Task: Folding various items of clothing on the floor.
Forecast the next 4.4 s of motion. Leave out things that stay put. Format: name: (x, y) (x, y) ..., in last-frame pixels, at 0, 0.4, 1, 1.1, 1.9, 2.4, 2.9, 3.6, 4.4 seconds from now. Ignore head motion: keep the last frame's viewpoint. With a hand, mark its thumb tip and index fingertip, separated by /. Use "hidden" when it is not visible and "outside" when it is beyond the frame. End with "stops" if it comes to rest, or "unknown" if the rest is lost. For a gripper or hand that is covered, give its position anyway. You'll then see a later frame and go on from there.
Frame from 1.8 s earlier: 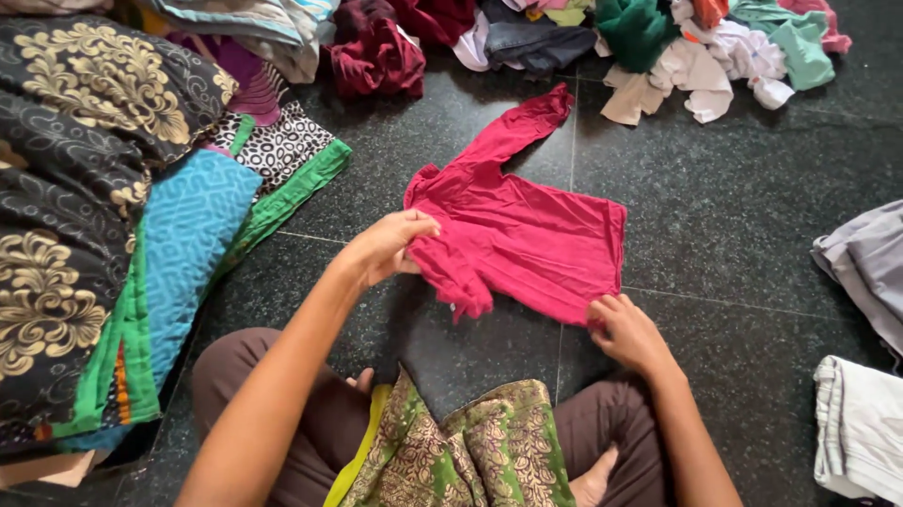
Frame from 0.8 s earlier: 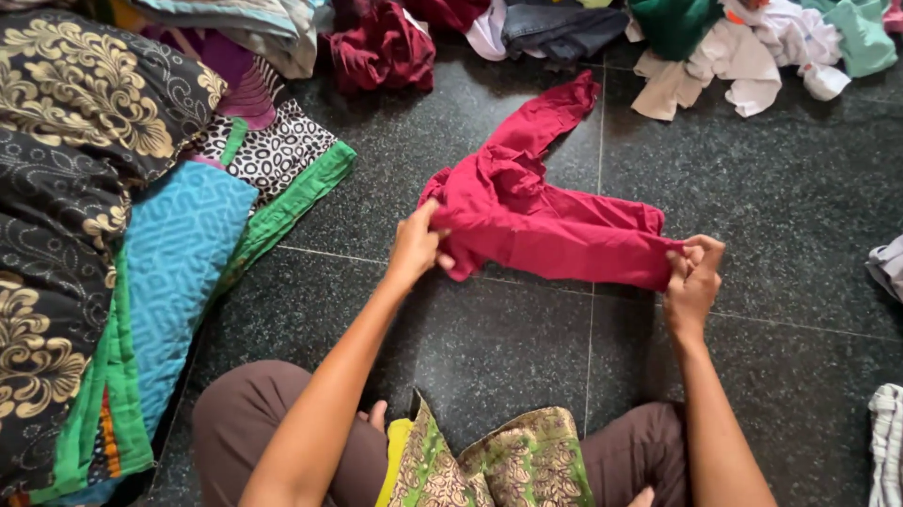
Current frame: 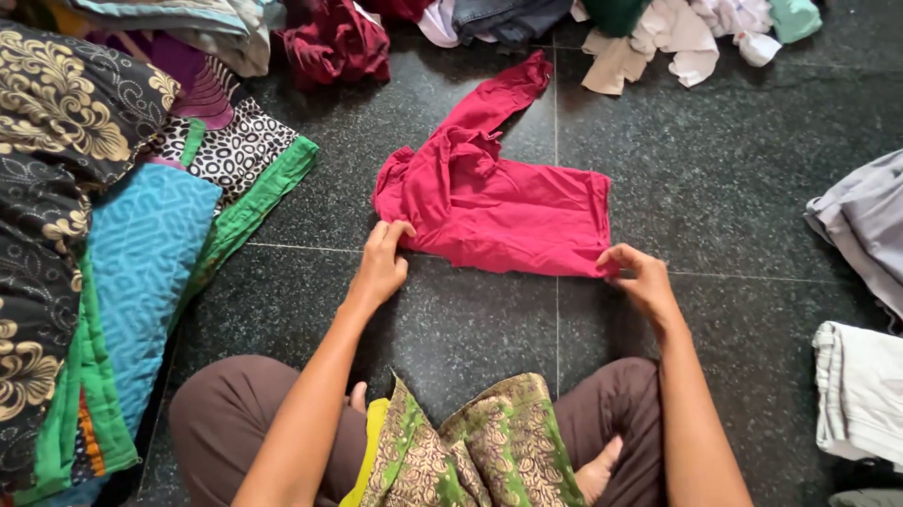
crimson long-sleeved shirt: (497, 208) (501, 210) (500, 223) (502, 224) (491, 222) (500, 222) (498, 221) (493, 228) (495, 237)
left hand: (400, 254)/(409, 232) (404, 249)/(400, 231) (462, 272)/(460, 246) (489, 305)/(493, 265) (493, 266)/(480, 254) (500, 265)/(486, 250) (425, 265)/(402, 253) (407, 277)/(404, 262) (426, 290)/(407, 274)
right hand: (615, 282)/(605, 257) (616, 268)/(631, 254) (606, 284)/(609, 255) (582, 291)/(586, 261) (559, 270)/(550, 232) (560, 281)/(594, 245) (535, 287)/(572, 244) (525, 214)/(531, 199) (637, 252)/(617, 246)

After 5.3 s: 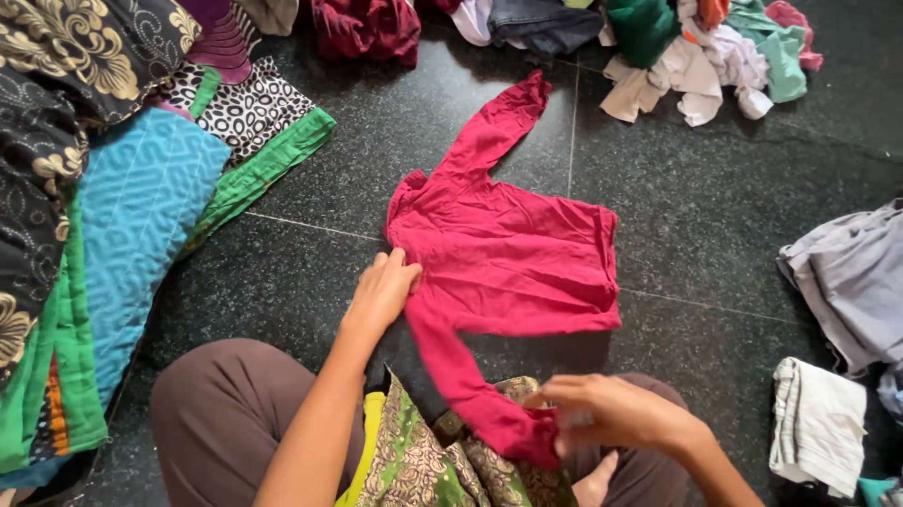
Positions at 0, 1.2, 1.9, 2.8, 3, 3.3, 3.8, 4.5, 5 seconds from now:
crimson long-sleeved shirt: (502, 256) (503, 262) (492, 266) (489, 260) (489, 265) (494, 265) (480, 263) (481, 264) (478, 256)
left hand: (409, 284)/(411, 279) (442, 251)/(453, 239) (408, 143)/(398, 150) (396, 194)/(400, 193) (384, 183)/(385, 188) (427, 197)/(412, 196) (397, 185)/(386, 183) (447, 224)/(439, 185) (444, 226)/(435, 185)
right hand: (578, 430)/(540, 399) (492, 323)/(504, 300) (431, 310)/(437, 267) (428, 314)/(432, 272) (428, 314)/(432, 272) (429, 312)/(433, 271) (431, 313)/(436, 271) (569, 214)/(576, 216) (496, 223)/(507, 206)

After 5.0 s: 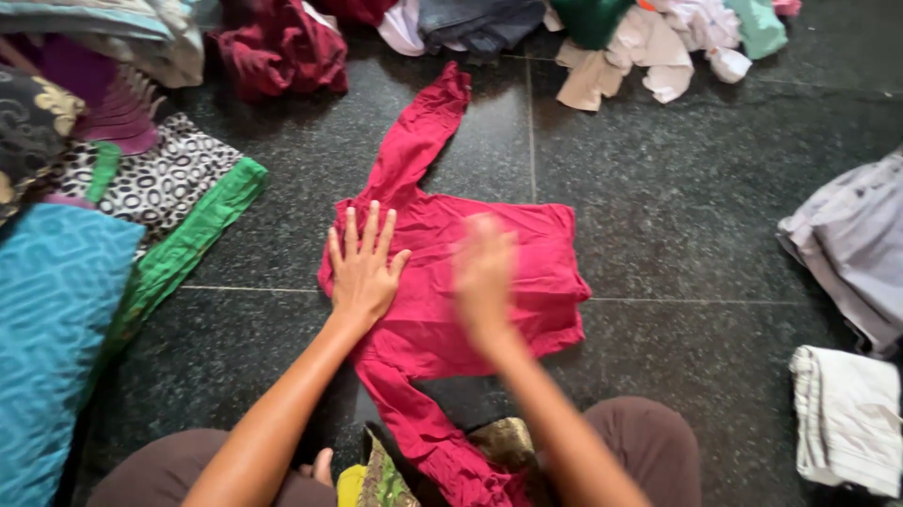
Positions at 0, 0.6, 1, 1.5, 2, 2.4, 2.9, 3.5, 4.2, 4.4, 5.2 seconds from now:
crimson long-sleeved shirt: (449, 282) (445, 281) (452, 278) (453, 284) (448, 274) (463, 257) (459, 249) (449, 255) (447, 248) (446, 244) (439, 252)
left hand: (408, 252)/(390, 208) (403, 250)/(385, 207) (409, 248)/(391, 204) (334, 268)/(336, 260) (393, 405)/(405, 396) (371, 207)/(369, 197) (368, 294)/(348, 282) (350, 278)/(335, 261) (363, 305)/(334, 274) (362, 305)/(336, 274) (356, 298)/(325, 265)
right hand: (460, 245)/(470, 222) (574, 252)/(612, 225) (525, 277)/(560, 251) (569, 343)/(558, 306) (559, 343)/(555, 323) (583, 276)/(588, 265) (573, 281)/(586, 265) (586, 287)/(593, 288) (564, 294)/(582, 280) (564, 286)/(578, 273) (573, 285)/(579, 266)

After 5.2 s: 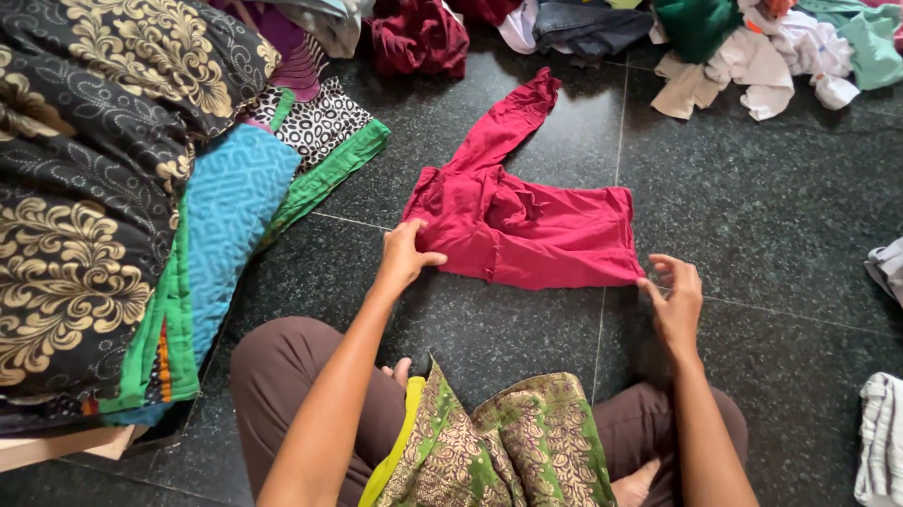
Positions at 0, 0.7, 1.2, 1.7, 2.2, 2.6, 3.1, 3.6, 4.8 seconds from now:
crimson long-sleeved shirt: (522, 230) (527, 234) (529, 233) (528, 240) (525, 238) (523, 238) (531, 235) (535, 236) (503, 231)
left hand: (443, 257)/(424, 225) (455, 254)/(451, 230) (443, 265)/(432, 256) (448, 251)/(435, 236) (456, 252)/(458, 248) (493, 285)/(489, 276) (512, 290)/(509, 281) (485, 284)/(501, 269) (445, 240)/(450, 173)
right hand: (641, 280)/(650, 263) (637, 262)/(634, 248) (660, 266)/(660, 262) (646, 267)/(650, 267) (561, 285)/(567, 262) (520, 306)/(528, 261) (516, 308)/(514, 270) (569, 303)/(550, 279) (573, 206)/(583, 194)

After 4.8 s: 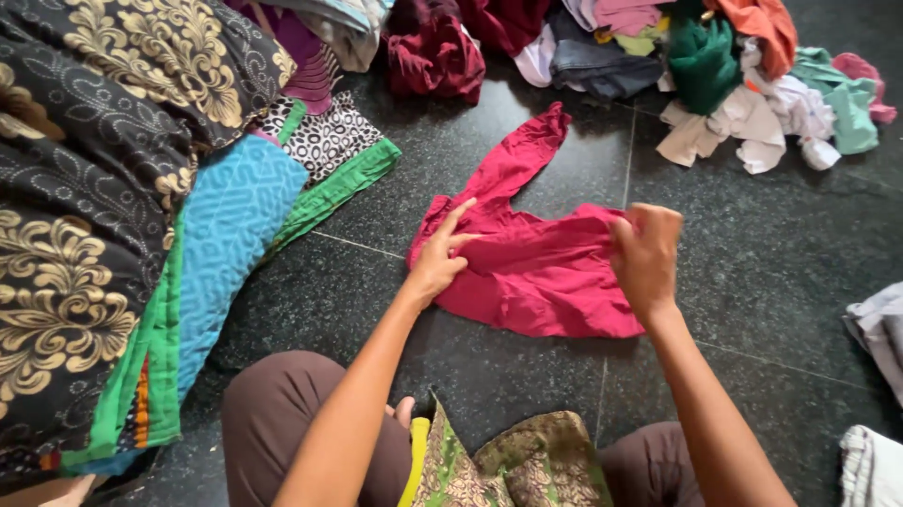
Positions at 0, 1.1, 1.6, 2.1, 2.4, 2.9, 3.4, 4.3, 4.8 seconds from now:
crimson long-sleeved shirt: (525, 265) (530, 271) (528, 270) (533, 269) (531, 271) (525, 271) (536, 276) (536, 306) (548, 300)
left hand: (461, 268)/(471, 199) (470, 293)/(474, 267) (465, 279)/(477, 265) (471, 295)/(487, 279) (469, 291)/(484, 281) (474, 298)/(494, 269) (532, 339)/(534, 290) (490, 232)/(473, 208) (505, 229)/(508, 211)
right hand: (599, 244)/(613, 235) (659, 291)/(655, 274) (641, 333)/(629, 316) (614, 314)/(611, 268) (631, 320)/(612, 299) (635, 304)/(634, 276) (574, 308)/(601, 280) (630, 290)/(632, 279) (654, 295)/(662, 280)

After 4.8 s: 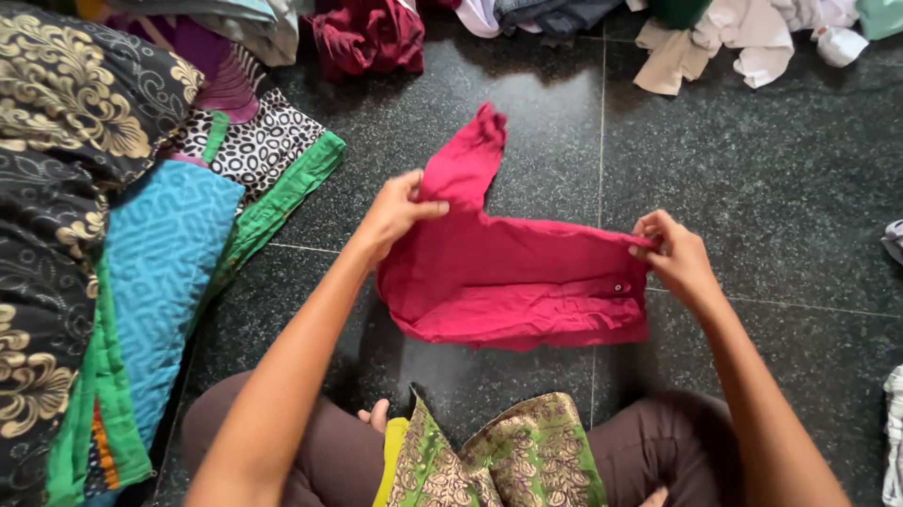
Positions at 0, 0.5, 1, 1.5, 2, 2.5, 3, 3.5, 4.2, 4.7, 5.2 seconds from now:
crimson long-sleeved shirt: (511, 276) (512, 299) (513, 296) (504, 301) (511, 294) (520, 286) (522, 279) (503, 278) (508, 267) (504, 278) (527, 279)
left hand: (447, 210)/(449, 189) (446, 278)/(446, 259) (415, 340)/(424, 337) (397, 251)/(432, 234) (380, 220)/(401, 203) (421, 229)/(431, 223) (408, 247)/(404, 245) (404, 268)/(429, 242) (457, 246)/(456, 225) (492, 223)/(492, 199) (524, 273)/(512, 229)
right hand: (632, 251)/(639, 233) (591, 296)/(580, 258) (524, 308)/(543, 267) (543, 305)/(558, 262) (545, 307)/(567, 262) (549, 303)/(577, 258) (551, 281)/(589, 238) (437, 428)/(415, 390) (601, 255)/(598, 246) (570, 271)/(575, 236) (636, 273)/(664, 246)

